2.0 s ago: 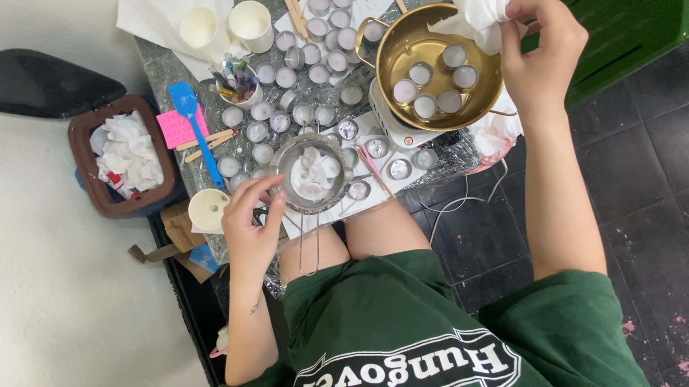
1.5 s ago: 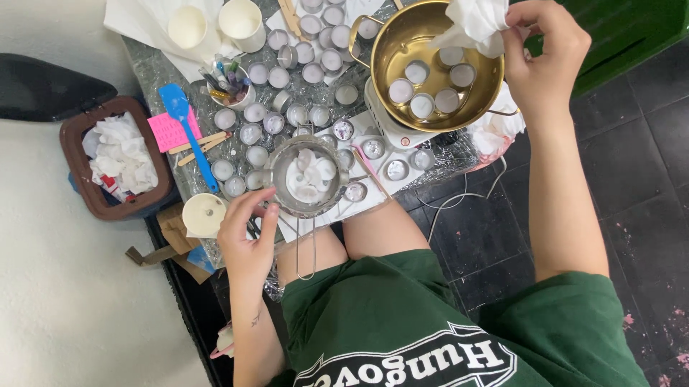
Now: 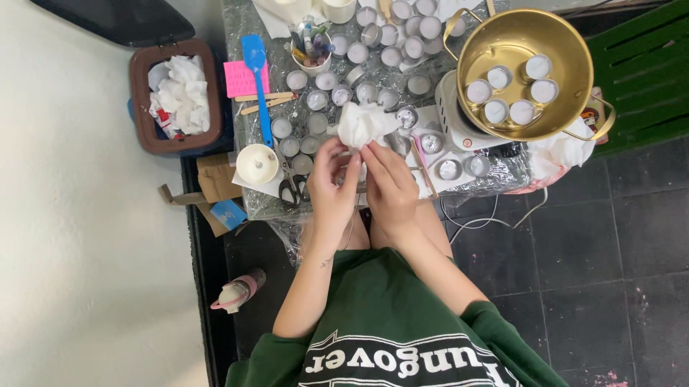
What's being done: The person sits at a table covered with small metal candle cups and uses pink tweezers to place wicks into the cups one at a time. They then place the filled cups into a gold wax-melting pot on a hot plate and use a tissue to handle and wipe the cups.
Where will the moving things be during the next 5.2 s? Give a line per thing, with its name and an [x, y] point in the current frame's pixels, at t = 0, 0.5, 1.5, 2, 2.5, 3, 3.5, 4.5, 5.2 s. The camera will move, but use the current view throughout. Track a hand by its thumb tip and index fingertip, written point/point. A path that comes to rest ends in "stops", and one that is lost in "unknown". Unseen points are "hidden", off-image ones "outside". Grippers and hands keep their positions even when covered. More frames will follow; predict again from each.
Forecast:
white tissue: [364, 125] [364, 120] [248, 90] outside [231, 3] outside outside outside outside
white paper cup: [291, 5] [291, 5] [291, 5] [291, 5] [291, 5] [291, 5] outside outside outside
left hand: [357, 157]/[344, 139] [350, 157]/[341, 134] [226, 71]/[221, 69] outside [260, 5]/[263, 8] outside outside [269, 5]/[250, 2] outside
right hand: [370, 164]/[366, 147] [366, 175]/[360, 160] [432, 196]/[433, 190] [428, 189]/[429, 176] [420, 179]/[418, 167] [414, 173]/[412, 161] outside outside outside

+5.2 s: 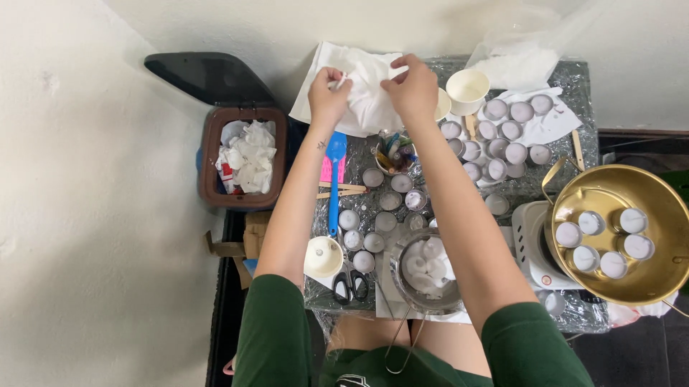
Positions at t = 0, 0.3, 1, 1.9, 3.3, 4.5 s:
white tissue: [368, 91] [352, 79] [350, 75] [359, 91] [375, 95] [375, 95]
left hand: [346, 80]/[337, 81] [297, 56]/[291, 59] [298, 47]/[290, 43] [357, 110]/[356, 73] [330, 347]/[334, 335] [401, 328]/[392, 310]
right hand: [384, 85]/[395, 68] [404, 77]/[415, 63] [417, 42]/[425, 32] [381, 95]/[371, 92] [488, 366]/[502, 352] [486, 315]/[493, 309]

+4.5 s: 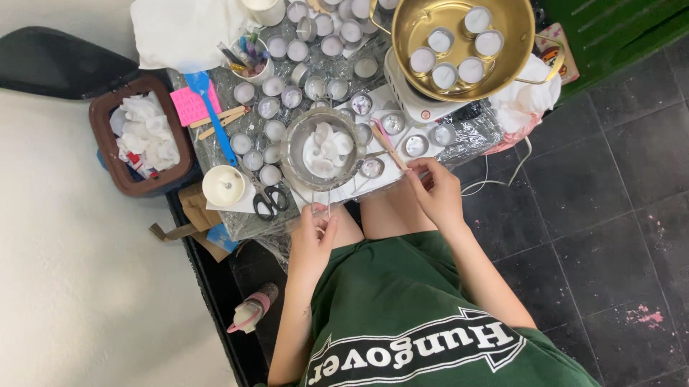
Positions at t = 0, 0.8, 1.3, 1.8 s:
right hand: [406, 173]/[411, 165] [427, 173]/[434, 164] [407, 184]/[413, 171] [420, 178]/[418, 169]

